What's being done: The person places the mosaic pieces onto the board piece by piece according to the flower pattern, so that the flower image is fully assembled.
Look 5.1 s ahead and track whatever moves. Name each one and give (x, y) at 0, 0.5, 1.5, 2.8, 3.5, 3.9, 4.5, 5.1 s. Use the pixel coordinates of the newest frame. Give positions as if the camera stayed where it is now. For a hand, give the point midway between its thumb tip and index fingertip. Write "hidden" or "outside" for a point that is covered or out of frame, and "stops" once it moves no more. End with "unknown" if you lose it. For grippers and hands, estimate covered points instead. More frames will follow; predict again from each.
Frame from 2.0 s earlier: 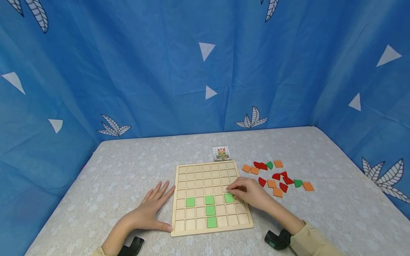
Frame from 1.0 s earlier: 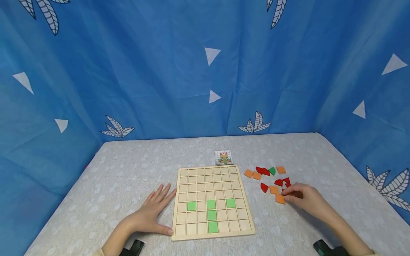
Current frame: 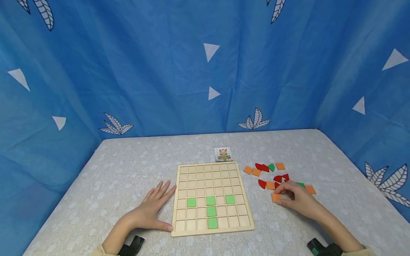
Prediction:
orange square tile: (276, 198) (277, 198) (243, 193) (222, 211) stops
right hand: (277, 200) (278, 199) (246, 192) (223, 210) (222, 210) (237, 189) (271, 183) (271, 187)

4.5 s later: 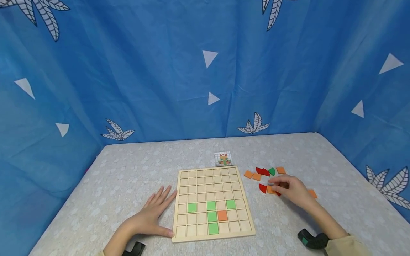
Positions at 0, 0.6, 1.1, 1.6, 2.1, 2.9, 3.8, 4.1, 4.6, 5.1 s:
orange square tile: (270, 191) (271, 190) (271, 190) (271, 190) (270, 187) (237, 186) (207, 203) (205, 210) (203, 214) (202, 217)
right hand: (271, 187) (272, 191) (272, 192) (272, 190) (271, 185) (239, 186) (208, 202) (206, 210) (204, 213) (203, 217)

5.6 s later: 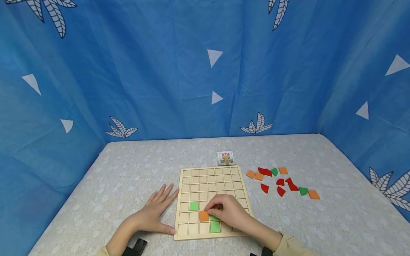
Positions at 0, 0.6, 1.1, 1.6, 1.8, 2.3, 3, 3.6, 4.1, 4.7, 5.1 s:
orange square tile: (259, 176) (259, 176) (259, 176) (259, 176) (259, 176) (258, 176) (258, 176) (253, 173) (232, 178) (217, 187) (213, 192)
right hand: (205, 216) (205, 214) (214, 199) (249, 169) (255, 168) (258, 177) (259, 176) (254, 172) (232, 177) (216, 186) (213, 190)

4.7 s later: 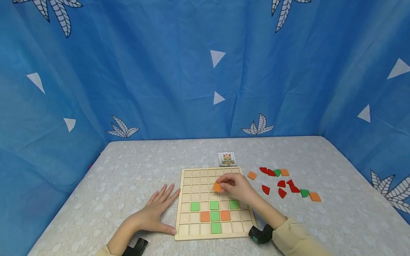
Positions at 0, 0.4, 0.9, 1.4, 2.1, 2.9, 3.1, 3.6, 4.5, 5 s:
orange square tile: (218, 188) (214, 193) stops
right hand: (218, 186) (214, 191) (213, 193) (211, 197) (211, 196) (259, 171) (279, 164) (287, 172) (288, 173) (290, 166)

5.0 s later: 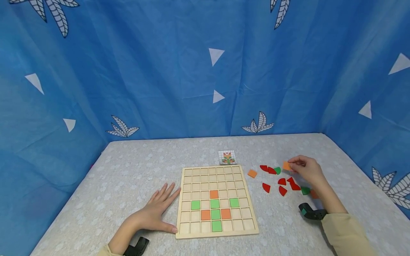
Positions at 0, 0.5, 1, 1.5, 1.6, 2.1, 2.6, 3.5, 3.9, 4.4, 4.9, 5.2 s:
orange square tile: (288, 166) (258, 159) (221, 172) (209, 178) (207, 180) (204, 183) (204, 186) stops
right hand: (290, 164) (261, 157) (223, 170) (210, 176) (209, 178) (205, 181) (205, 184) (224, 170) (248, 165) (253, 170) (252, 175) (252, 175)

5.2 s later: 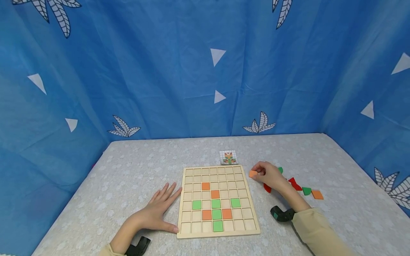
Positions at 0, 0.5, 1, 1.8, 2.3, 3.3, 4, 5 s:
orange square tile: (253, 174) (253, 174) (253, 173) (245, 170) (231, 171) (214, 184) stops
right hand: (253, 175) (254, 173) (254, 171) (248, 168) (233, 169) (215, 181) (215, 183) (252, 171)

